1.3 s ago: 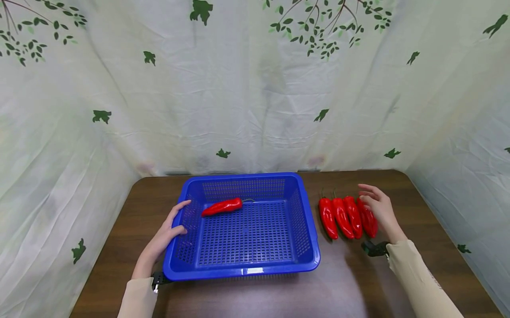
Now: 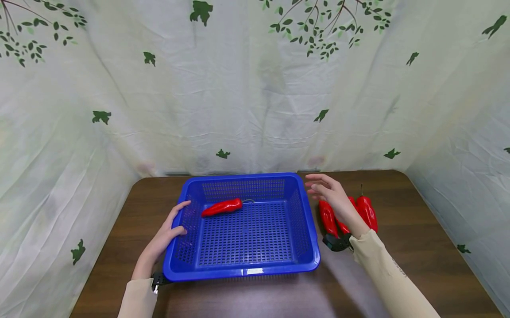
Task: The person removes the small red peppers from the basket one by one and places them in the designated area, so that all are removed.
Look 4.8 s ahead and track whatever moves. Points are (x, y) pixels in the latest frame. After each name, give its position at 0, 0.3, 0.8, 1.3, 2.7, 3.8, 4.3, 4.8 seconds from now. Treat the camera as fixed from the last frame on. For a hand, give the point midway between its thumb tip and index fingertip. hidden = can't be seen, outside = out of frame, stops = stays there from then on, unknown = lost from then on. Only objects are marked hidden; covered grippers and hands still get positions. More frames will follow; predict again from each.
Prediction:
small red pepper: (223, 207) (223, 207) (223, 207) (223, 207) (223, 207) (236, 227) (236, 224) (237, 220)
right hand: (302, 181) (290, 182) (269, 183) (256, 187) (232, 203) (230, 210) (230, 208) (229, 203)

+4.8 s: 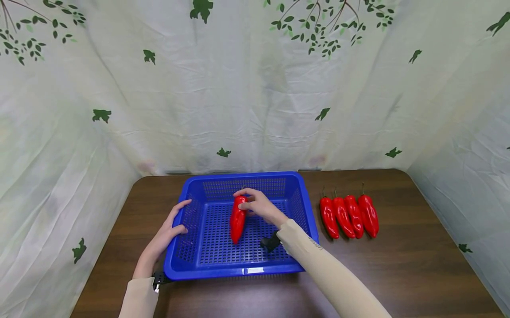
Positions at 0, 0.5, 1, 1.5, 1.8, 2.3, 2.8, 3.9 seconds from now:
small red pepper: (237, 219) (247, 219) (254, 216) (265, 211) (271, 207) (283, 204) (296, 201) (328, 204)
right hand: (230, 202) (236, 200) (243, 195) (252, 192) (258, 188) (271, 185) (285, 182) (318, 182)

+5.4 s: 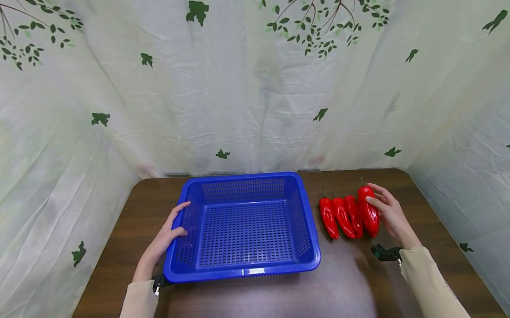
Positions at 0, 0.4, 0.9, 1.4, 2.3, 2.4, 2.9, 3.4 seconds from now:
small red pepper: (368, 210) (376, 210) (383, 214) (386, 214) (382, 217) stops
right hand: (360, 190) (367, 191) (374, 194) (376, 195) (370, 197) (370, 197) (373, 201) (376, 200)

